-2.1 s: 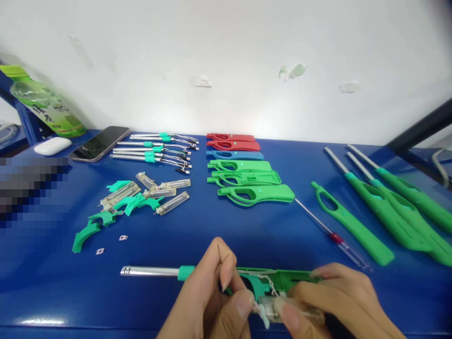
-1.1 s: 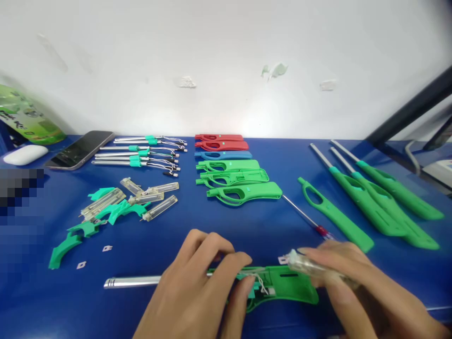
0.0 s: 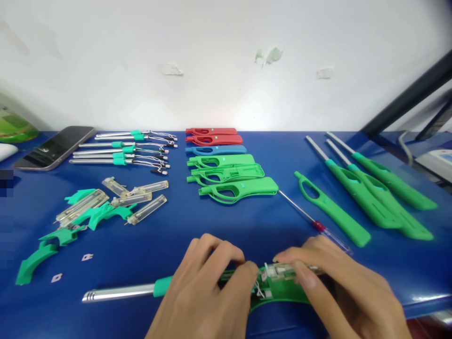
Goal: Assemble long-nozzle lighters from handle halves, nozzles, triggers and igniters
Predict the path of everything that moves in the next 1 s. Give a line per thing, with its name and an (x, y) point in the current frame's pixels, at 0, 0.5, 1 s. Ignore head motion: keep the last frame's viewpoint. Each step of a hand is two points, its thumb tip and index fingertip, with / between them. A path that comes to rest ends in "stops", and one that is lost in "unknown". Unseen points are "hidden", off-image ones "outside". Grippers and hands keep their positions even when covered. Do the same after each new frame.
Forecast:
left hand: (233, 273)/(252, 276) (236, 274)/(251, 280) (237, 282)/(252, 283)

